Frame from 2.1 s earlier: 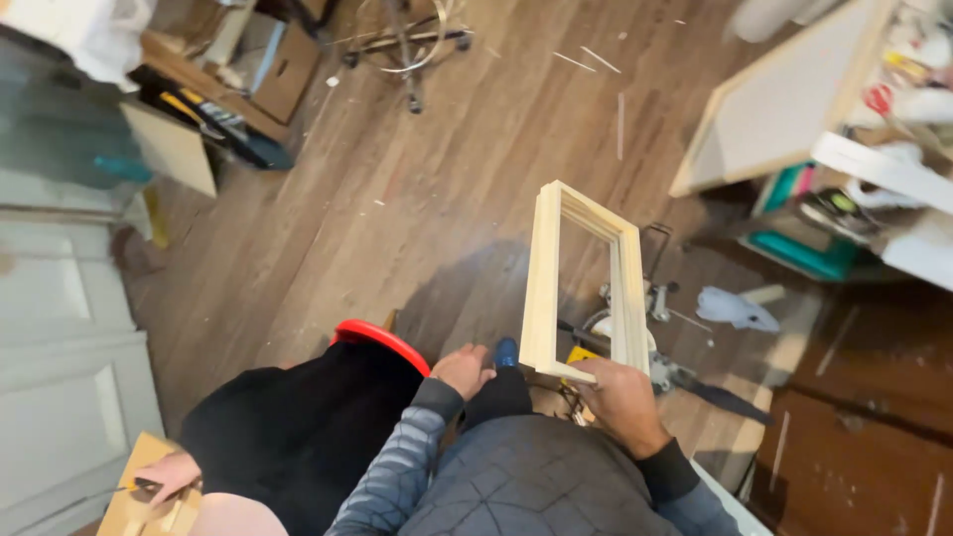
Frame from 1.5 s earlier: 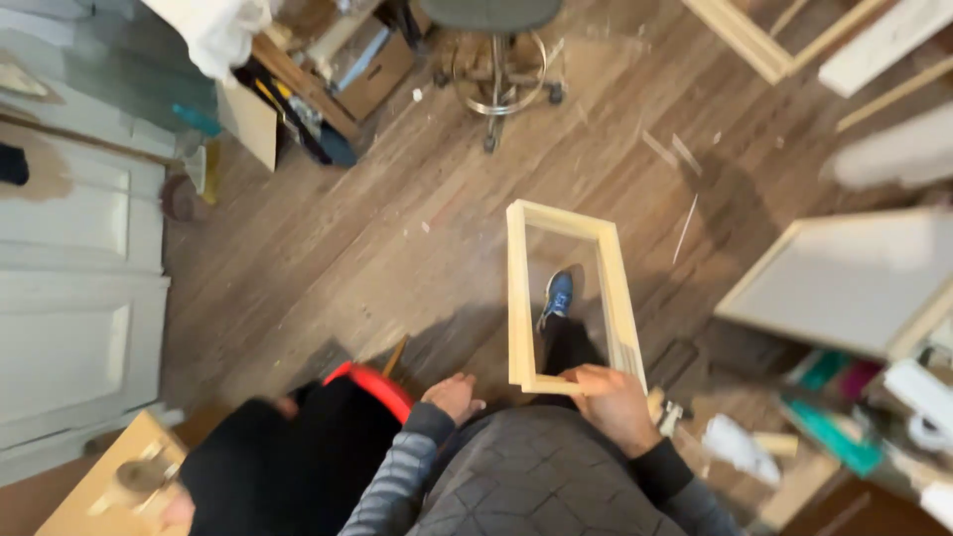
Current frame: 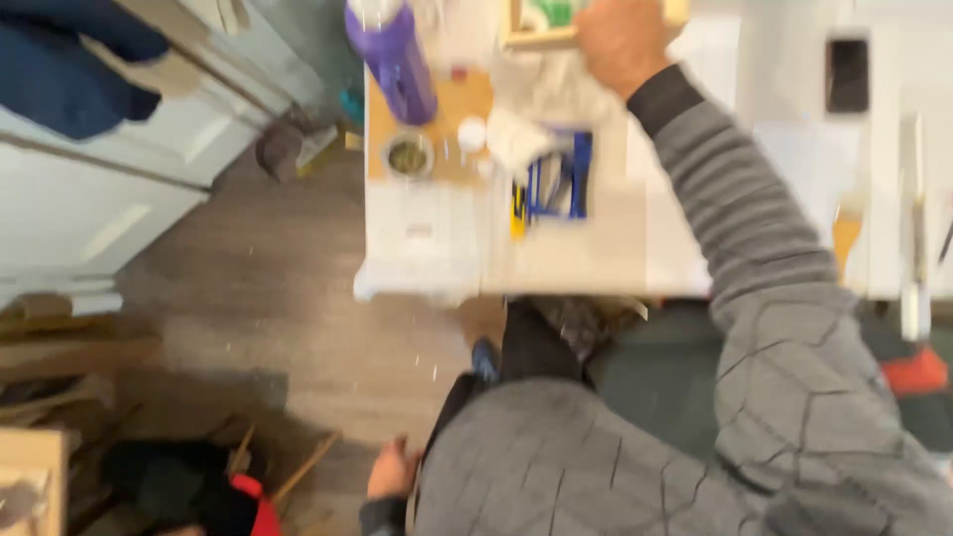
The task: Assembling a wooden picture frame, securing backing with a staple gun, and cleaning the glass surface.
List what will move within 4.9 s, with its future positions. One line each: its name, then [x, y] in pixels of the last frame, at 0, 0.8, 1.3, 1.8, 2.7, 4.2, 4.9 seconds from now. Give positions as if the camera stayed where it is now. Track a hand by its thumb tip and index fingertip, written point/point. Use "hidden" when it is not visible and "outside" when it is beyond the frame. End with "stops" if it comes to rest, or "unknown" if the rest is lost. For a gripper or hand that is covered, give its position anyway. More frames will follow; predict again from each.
deep wooden frame stack: [588, 15] outside outside outside outside hidden outside
thin wooden picture frame: hidden hidden hidden hidden hidden [719, 217] [700, 229]
dark office chair with red trim: [692, 387] [692, 387] [692, 387] [692, 387] [692, 387] [692, 387] [717, 400]
right hand: [591, 47]/[592, 49] outside outside outside outside [822, 197]/[820, 203] [825, 310]/[852, 315]

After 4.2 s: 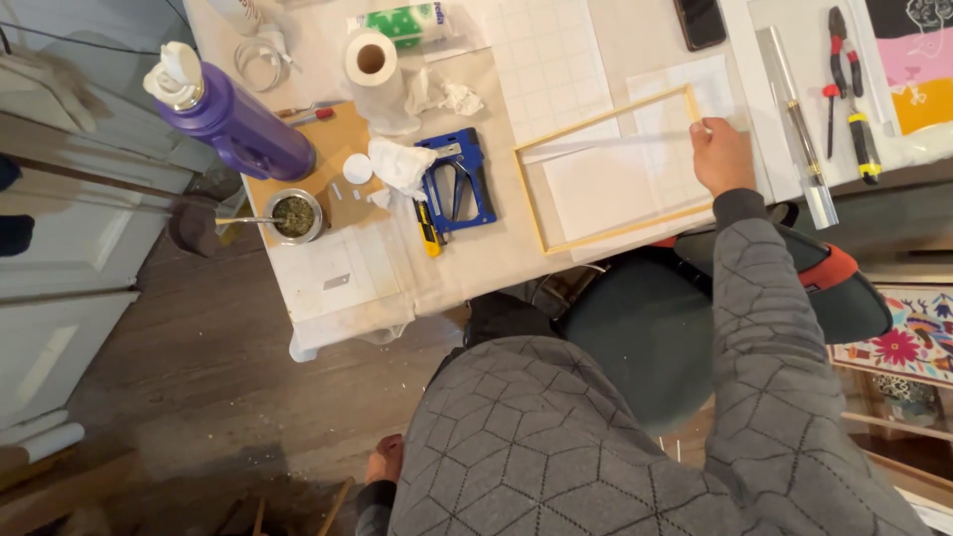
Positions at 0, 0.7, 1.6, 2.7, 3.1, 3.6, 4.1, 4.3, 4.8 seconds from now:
thin wooden picture frame: [618, 170] [605, 186] [605, 186] [605, 186] [607, 184] [605, 182] [610, 182] stops
dark office chair with red trim: [670, 320] [682, 339] [712, 381] hidden hidden hidden hidden hidden hidden
left hand: [402, 437]/[400, 434] [403, 420]/[398, 415] [500, 343]/[504, 324] [535, 237]/[519, 222] [513, 224]/[507, 225] [516, 217]/[511, 226] [517, 219]/[511, 230] [519, 219]/[512, 227] [522, 216]/[516, 223]
right hand: [698, 128]/[700, 133] [731, 235]/[759, 230] [879, 363]/[904, 376] [773, 235]/[780, 222] [693, 197]/[697, 169] [686, 202]/[697, 171] [688, 199]/[699, 171] stops

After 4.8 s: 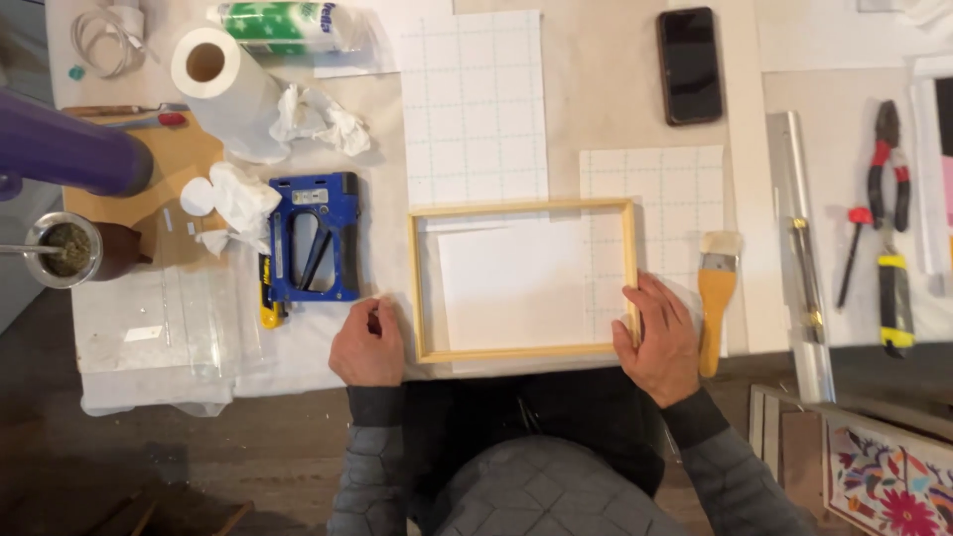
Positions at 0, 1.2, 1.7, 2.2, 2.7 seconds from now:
left hand: [385, 301]/[379, 306] [381, 288]/[377, 292] [503, 118]/[502, 89] [509, 109]/[506, 77] [509, 104]/[503, 70]
right hand: [618, 322]/[630, 288] [655, 313]/[680, 276] outside/[937, 45] outside/[938, 35] outside/[938, 19]

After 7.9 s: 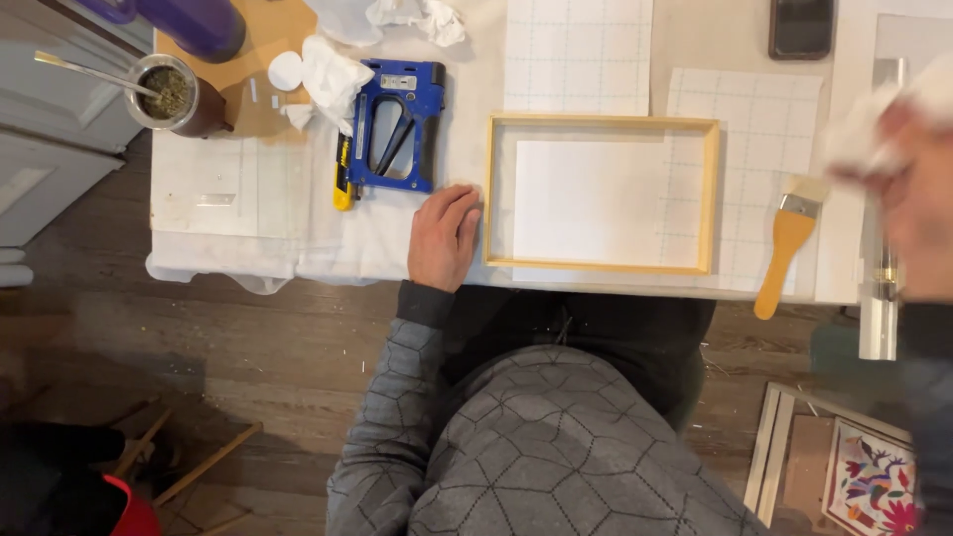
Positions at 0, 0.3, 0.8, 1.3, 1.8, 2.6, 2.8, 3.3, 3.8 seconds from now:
crumpled white paper towel: hidden [759, 209] [717, 192] [708, 201] [741, 196] [699, 226] [710, 233] [713, 233] hidden
left hand: [476, 212]/[474, 194] [468, 208]/[470, 183] [475, 207]/[481, 173] [478, 207]/[481, 173] [474, 208]/[476, 174] [481, 220]/[477, 196] [481, 221]/[479, 194] [491, 230]/[485, 208] [486, 227]/[480, 203]

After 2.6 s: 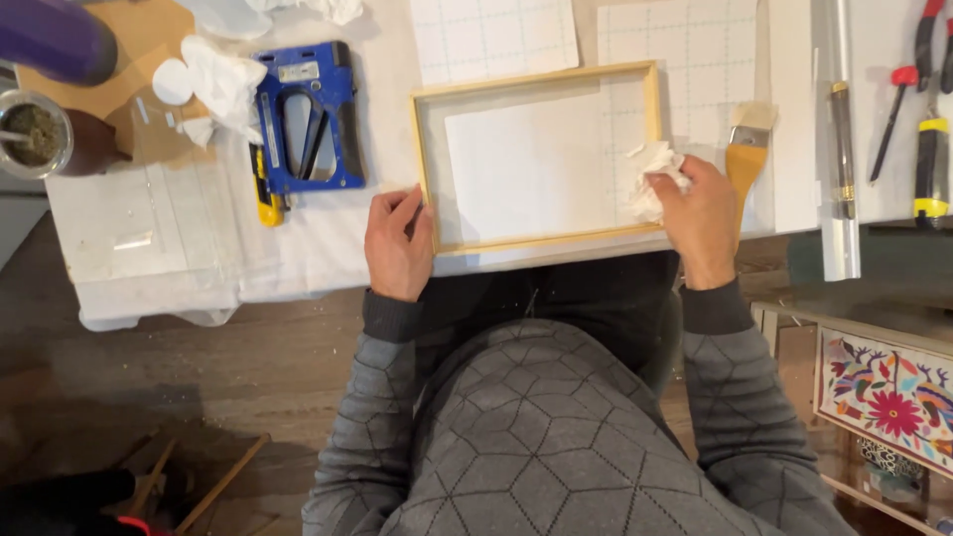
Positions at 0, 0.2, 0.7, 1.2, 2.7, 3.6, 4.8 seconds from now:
thin wooden picture frame: [539, 158] [547, 151] [550, 172] stops
flat brush with wooden handle: [746, 156] [746, 156] [746, 156] hidden [496, 117] [551, 210] [704, 202]
left hand: [427, 210]/[418, 185] [425, 212]/[417, 183] [439, 219]/[428, 196] [433, 218]/[421, 193] [465, 272]/[428, 200] [426, 265]/[399, 190] [407, 235]/[400, 202]
right hand: [653, 175]/[663, 163] [668, 179]/[674, 160] [682, 176]/[692, 158] [690, 46]/outside [484, 141]/[488, 123] [550, 196]/[541, 197] [716, 176]/[708, 191]

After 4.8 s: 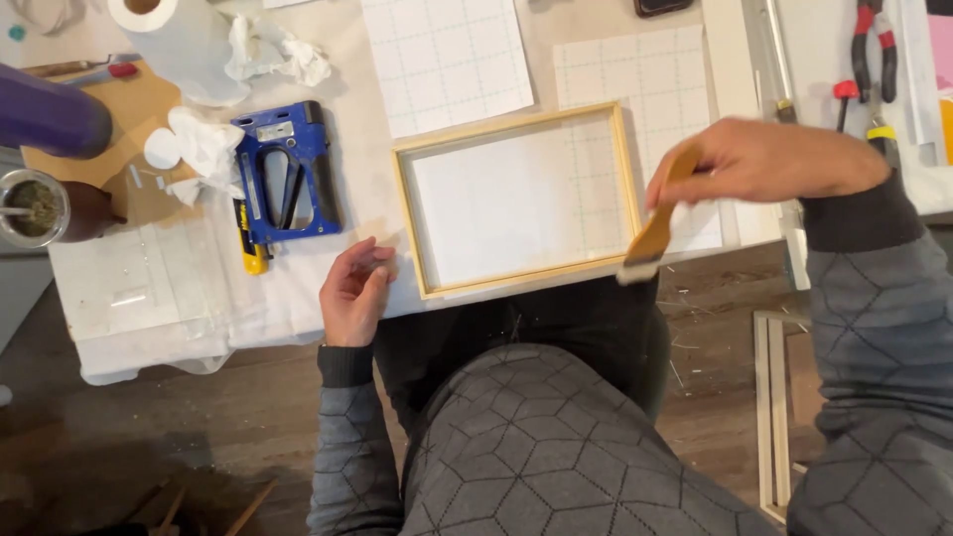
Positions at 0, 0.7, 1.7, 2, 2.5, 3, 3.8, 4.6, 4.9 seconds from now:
thin wooden picture frame: [515, 199] [515, 199] [515, 199] [515, 199] [515, 199] [518, 203] [528, 166] [528, 166] [528, 157]
flat brush with wooden handle: [658, 220] [489, 155] [648, 107] [653, 216] [729, 153] stops
left hand: [383, 270]/[375, 239] [368, 265]/[362, 241] [350, 261]/[349, 240] [351, 259]/[350, 239] [357, 258]/[358, 239] [421, 251]/[406, 229] [430, 218]/[415, 196] [397, 44]/[397, 46] [396, 25]/[399, 27]
right hand: [664, 196]/[662, 209] [494, 137]/[492, 137] [631, 187]/[618, 184] [677, 216]/[662, 227] [712, 100]/[723, 121] [624, 206]/[632, 187] [641, 168]/[647, 152] [642, 159]/[647, 140] [647, 152]/[654, 134]

